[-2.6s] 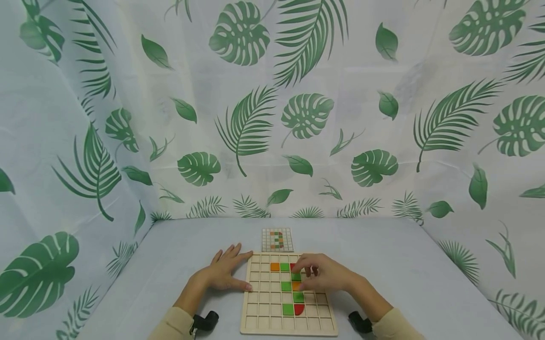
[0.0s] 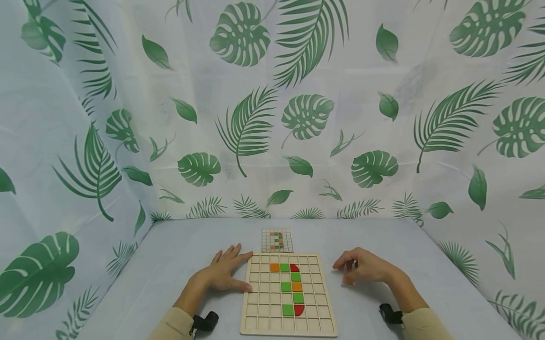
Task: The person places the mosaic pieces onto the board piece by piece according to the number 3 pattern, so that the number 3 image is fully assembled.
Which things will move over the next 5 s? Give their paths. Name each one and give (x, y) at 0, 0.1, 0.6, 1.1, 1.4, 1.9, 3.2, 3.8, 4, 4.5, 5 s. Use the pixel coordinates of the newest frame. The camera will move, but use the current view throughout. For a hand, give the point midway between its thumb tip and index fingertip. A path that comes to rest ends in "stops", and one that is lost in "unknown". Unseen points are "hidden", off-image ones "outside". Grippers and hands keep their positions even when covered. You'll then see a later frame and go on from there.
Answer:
orange square mosaic tile: (348, 280) (348, 280) (345, 278) (343, 275) (338, 273) (332, 272) (308, 264) (290, 266) (287, 269) (277, 283) (275, 302)
right hand: (347, 274) (348, 275) (351, 277) (348, 275) (343, 272) (338, 273) (315, 262) (297, 264) (294, 267) (286, 280) (283, 298)

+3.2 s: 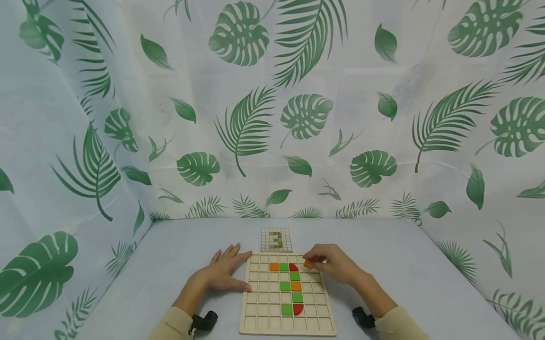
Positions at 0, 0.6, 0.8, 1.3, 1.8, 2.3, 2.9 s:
orange square mosaic tile: (307, 263) (289, 265) (286, 269) (276, 282) (274, 301) (275, 306) (275, 309)
right hand: (314, 261) (296, 263) (293, 267) (285, 280) (283, 298) (283, 302) (284, 306)

